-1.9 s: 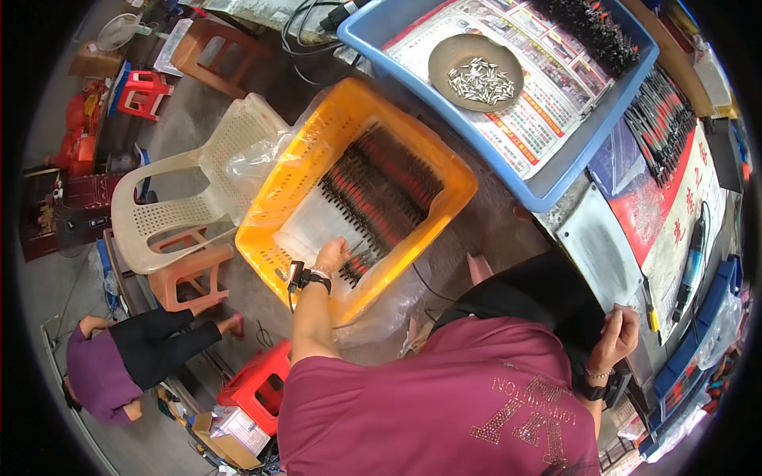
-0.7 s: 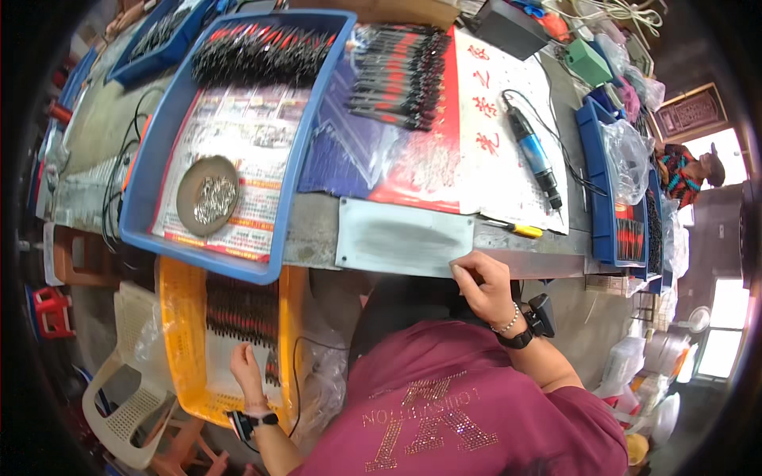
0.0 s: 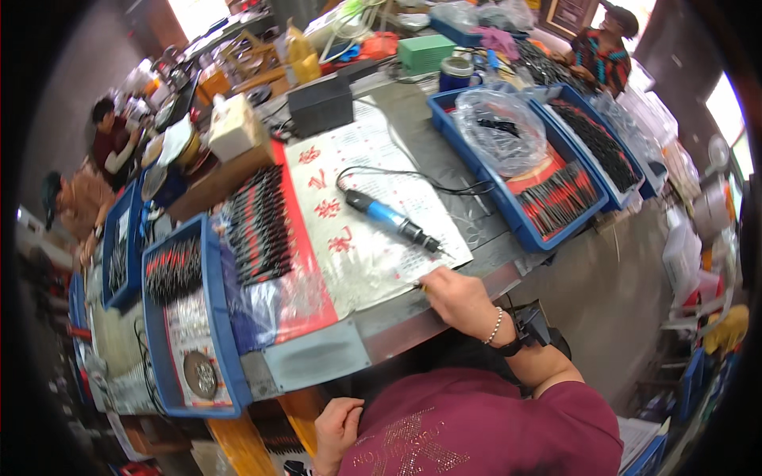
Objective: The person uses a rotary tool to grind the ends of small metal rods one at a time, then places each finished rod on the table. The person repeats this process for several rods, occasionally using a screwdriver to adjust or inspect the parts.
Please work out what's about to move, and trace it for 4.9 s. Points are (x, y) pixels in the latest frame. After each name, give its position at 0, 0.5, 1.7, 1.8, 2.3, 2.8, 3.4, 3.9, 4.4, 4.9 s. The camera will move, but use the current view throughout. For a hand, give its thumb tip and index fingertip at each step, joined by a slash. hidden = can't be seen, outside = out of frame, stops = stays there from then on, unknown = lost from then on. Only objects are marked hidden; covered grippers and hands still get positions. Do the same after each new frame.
blue and black electric rotary tool: (386, 217) (386, 217) (408, 241) (423, 248) (496, 305) (566, 364) (556, 364) (541, 336) (515, 345) (480, 337)
yellow-handled screwdriver: (421, 286) hidden (491, 221) stops
grey and red drawing compass: hidden hidden hidden hidden hidden hidden hidden (255, 184) (244, 184) (329, 286)
left hand: (359, 408)/(360, 402) (356, 394)/(357, 387) (374, 387)/(377, 380) (377, 385)/(380, 375) (342, 370)/(343, 363) (272, 278)/(273, 273) (255, 191)/(254, 185) (258, 192)/(254, 182) (241, 189)/(237, 182) (327, 295)/(327, 282)
right hand: (436, 291)/(431, 285) (487, 228)/(487, 222) (407, 282)/(401, 225) (419, 289)/(397, 237) (472, 349)/(465, 278) (575, 380)/(565, 396) (572, 379)/(557, 397) (542, 361)/(526, 372) (530, 374)/(490, 379) (470, 380)/(439, 342)

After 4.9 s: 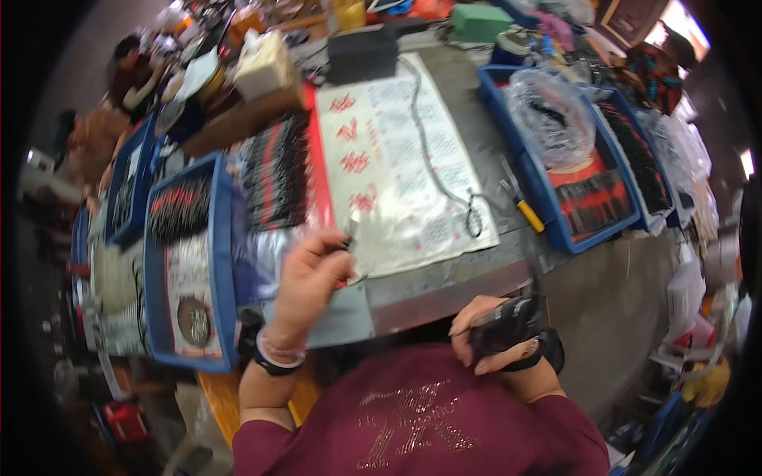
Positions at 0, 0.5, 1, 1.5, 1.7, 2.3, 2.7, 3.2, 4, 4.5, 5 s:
blue and black electric rotary tool: (498, 333) (463, 329) (442, 319) (423, 316) (430, 314) (438, 339) (449, 347) (401, 371) (390, 364) (386, 358) (412, 360)
grey and red drawing compass: (346, 248) (401, 349) (401, 349) (403, 342) (403, 341) (403, 341) (411, 334) stops
left hand: (342, 257)/(344, 242) (394, 335)/(417, 337) (392, 328)/(412, 337) (392, 331)/(412, 340) (392, 331)/(413, 340) (395, 331)/(417, 343) (412, 338)/(425, 335) (416, 339)/(427, 336) (416, 338)/(423, 351) (421, 343)/(429, 345) (418, 341)/(428, 339)
right hand: (478, 375)/(456, 330) (444, 359)/(435, 327) (421, 343)/(415, 308) (410, 335)/(410, 310) (413, 335)/(412, 308) (423, 364)/(417, 332) (444, 387)/(453, 317) (395, 398)/(396, 360) (381, 387)/(385, 355) (378, 381)/(381, 344) (402, 388)/(408, 344)

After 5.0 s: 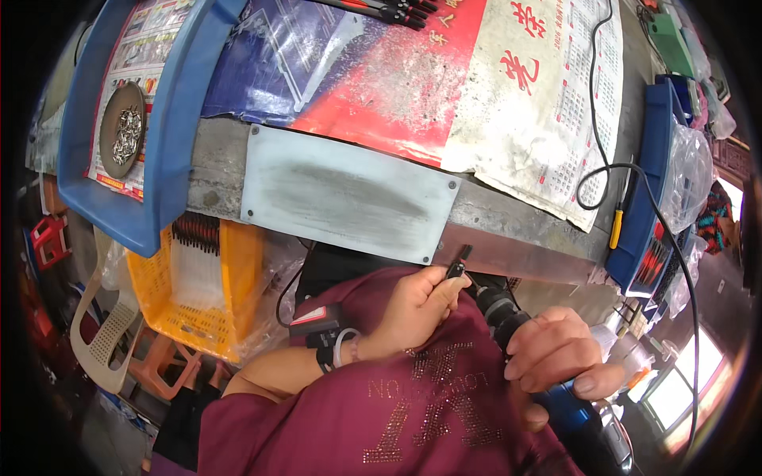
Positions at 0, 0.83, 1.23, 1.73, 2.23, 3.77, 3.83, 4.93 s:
blue and black electric rotary tool: (562, 402) (553, 398) (565, 380) (562, 266) (582, 285) (601, 291) (600, 289) (599, 302)
grey and red drawing compass: (454, 271) (452, 274) (451, 272) (438, 307) (483, 285) (405, 90) (409, 89) (419, 93)
left hand: (457, 283)/(468, 287) (458, 283)/(466, 292) (458, 281)/(467, 288) (448, 268)/(470, 306) (492, 301)/(493, 284) (415, 75)/(400, 61) (416, 74)/(401, 58) unknown
right hand: (506, 416)/(580, 387) (497, 402)/(558, 375) (513, 395)/(571, 356) (546, 286)/(522, 230) (564, 309)/(547, 251) (590, 303)/(587, 254) (589, 303)/(587, 253) (585, 323)/(580, 263)

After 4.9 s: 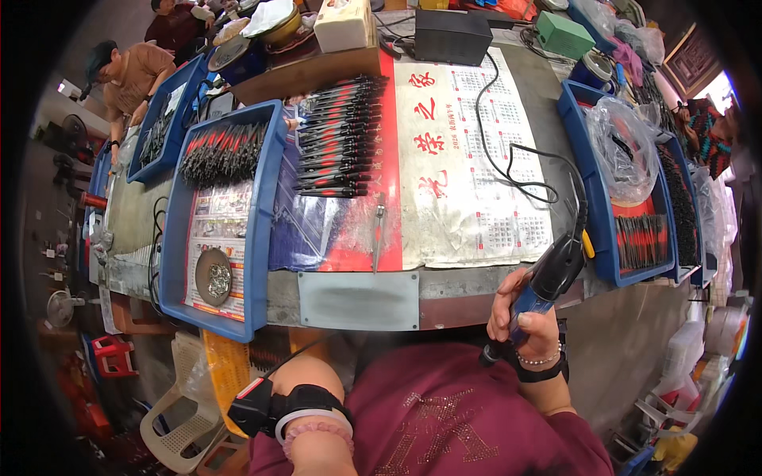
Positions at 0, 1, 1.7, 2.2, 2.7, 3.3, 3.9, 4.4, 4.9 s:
blue and black electric rotary tool: (533, 302) (542, 280) (529, 313) (528, 330) (493, 322) (477, 312) (499, 388) (481, 383) (474, 378)
grey and red drawing compass: hidden (361, 81) (358, 173) (438, 338) (438, 341) (444, 334) stops
right hand: (522, 321)/(505, 284) (524, 300)/(514, 276) (510, 339)/(497, 302) (498, 350)/(500, 314) (465, 341)/(466, 313) (455, 333)/(456, 305) (475, 412)/(500, 371) (457, 405)/(476, 368) (450, 397)/(471, 362)

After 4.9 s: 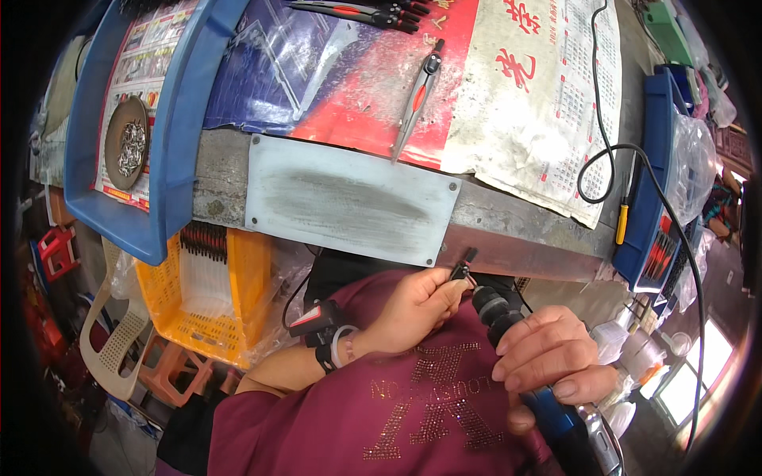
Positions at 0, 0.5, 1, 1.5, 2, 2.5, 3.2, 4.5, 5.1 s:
blue and black electric rotary tool: (548, 407) (566, 390) (551, 396) (555, 401) (570, 403) (559, 404) (574, 384) (592, 272) (598, 257)
grey and red drawing compass: (458, 274) (460, 274) (462, 278) (458, 276) (456, 273) (456, 274) (455, 271) (524, 283) (533, 254)
left hand: (462, 286)/(475, 287) (467, 285)/(471, 296) (465, 290)/(467, 301) (465, 287)/(466, 298) (462, 283)/(471, 291) (461, 283)/(471, 291) (460, 279)/(468, 291) (513, 291)/(528, 269) (523, 261)/(532, 236)
right hand: (495, 413)/(557, 390) (515, 410)/(596, 363) (500, 418)/(563, 376) (492, 402)/(553, 371) (517, 418)/(587, 380) (501, 410)/(567, 376) (519, 398)/(581, 356) (583, 289)/(566, 237) (594, 262)/(583, 217)

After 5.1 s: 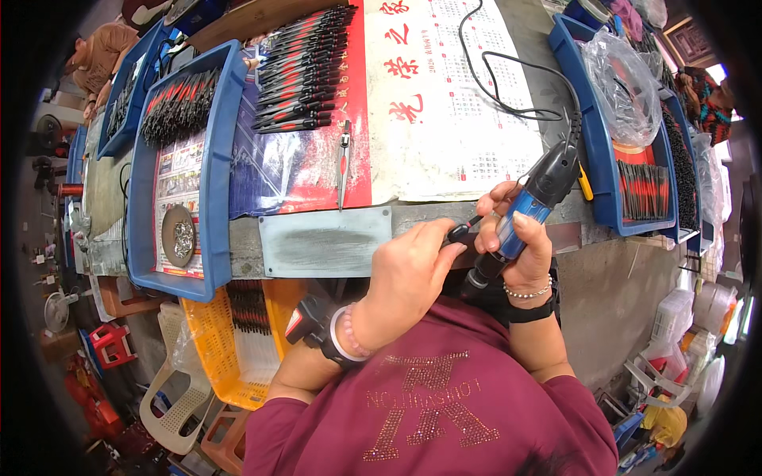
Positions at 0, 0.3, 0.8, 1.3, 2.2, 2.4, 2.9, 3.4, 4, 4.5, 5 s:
blue and black electric rotary tool: (526, 214) (537, 216) (522, 230) (502, 233) (532, 243) (529, 244) (520, 242) (522, 241) (533, 245) (527, 249) (516, 260)
grey and red drawing compass: (454, 236) (423, 210) (441, 278) (433, 279) (333, 165) stops
grey and red drawing compass: hidden hidden hidden hidden hidden hidden hidden (290, 126) (298, 126) (252, 108) (407, 288)
left hand: (454, 245)/(450, 223) (438, 219)/(429, 195) (440, 290)/(437, 263) (427, 293)/(426, 268) (334, 146)/(328, 148) (334, 148)/(328, 150) (335, 156)/(332, 156) (304, 164)/(302, 160) (311, 114)/(309, 102) (259, 115)/(251, 108) (411, 297)/(416, 279)
right hand: (517, 219)/(498, 190) (534, 218)/(514, 189) (515, 246)/(483, 213) (491, 251)/(464, 221) (520, 255)/(499, 221) (521, 255)/(498, 221) (508, 258)/(490, 222) (509, 253)/(491, 220) (517, 261)/(502, 226) (512, 266)/(496, 228) (491, 280)/(485, 239)

